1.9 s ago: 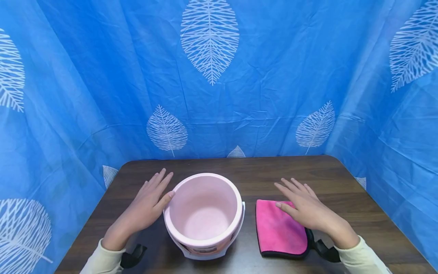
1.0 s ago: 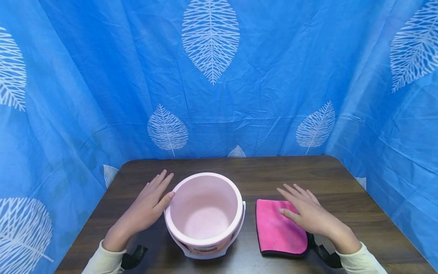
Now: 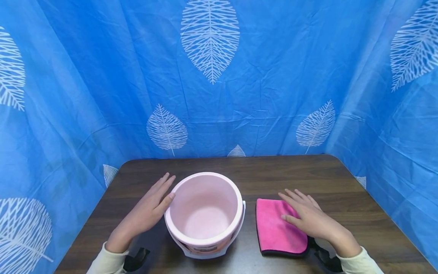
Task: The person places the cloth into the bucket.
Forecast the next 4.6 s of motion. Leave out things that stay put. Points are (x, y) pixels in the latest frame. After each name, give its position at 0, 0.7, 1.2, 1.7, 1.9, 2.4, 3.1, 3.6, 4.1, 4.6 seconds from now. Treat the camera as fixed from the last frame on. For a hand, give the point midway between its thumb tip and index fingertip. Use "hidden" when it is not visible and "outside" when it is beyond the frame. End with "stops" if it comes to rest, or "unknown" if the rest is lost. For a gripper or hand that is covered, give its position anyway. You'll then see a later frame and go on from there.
right hand: (282, 207) (283, 211) (283, 212) (284, 218) (284, 221) (286, 226) stops

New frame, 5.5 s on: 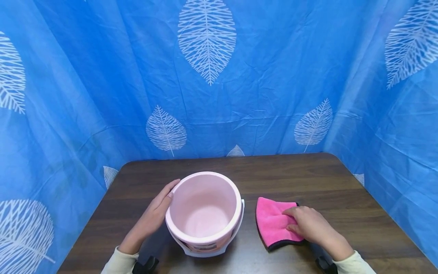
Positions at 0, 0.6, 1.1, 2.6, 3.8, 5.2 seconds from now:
pink cloth with black trim: (280, 223) (279, 221) (279, 219) (277, 210) (275, 201) (269, 194)
right hand: (287, 225) (287, 222) (287, 220) (286, 211) (287, 202) (283, 194)

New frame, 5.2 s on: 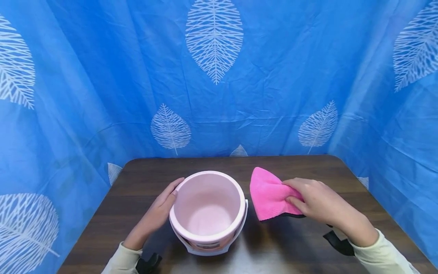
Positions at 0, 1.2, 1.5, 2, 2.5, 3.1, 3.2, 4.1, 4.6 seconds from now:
pink cloth with black trim: (274, 195) (260, 188) (257, 187) (254, 188) (252, 187) (250, 188) (249, 188) (244, 189) (241, 188)
right hand: (287, 196) (271, 186) (269, 186) (266, 185) (263, 185) (261, 184) (260, 185) (255, 184) (252, 183)

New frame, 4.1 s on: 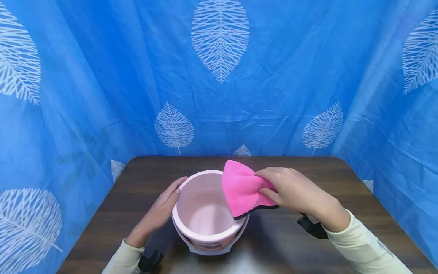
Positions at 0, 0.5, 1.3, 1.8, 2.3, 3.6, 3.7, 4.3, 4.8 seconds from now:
pink cloth with black trim: (248, 190) (245, 189) (236, 188) (230, 190) (227, 191) (216, 198) (215, 199) (213, 203) (210, 205)
right hand: (259, 185) (256, 184) (248, 183) (242, 183) (239, 184) (226, 192) (225, 193) (222, 197) (219, 200)

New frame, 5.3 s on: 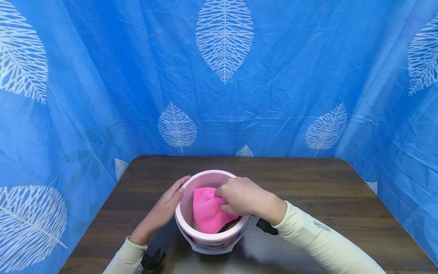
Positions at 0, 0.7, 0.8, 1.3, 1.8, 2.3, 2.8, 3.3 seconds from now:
pink cloth with black trim: (214, 209) (216, 214) (216, 215) (218, 217) stops

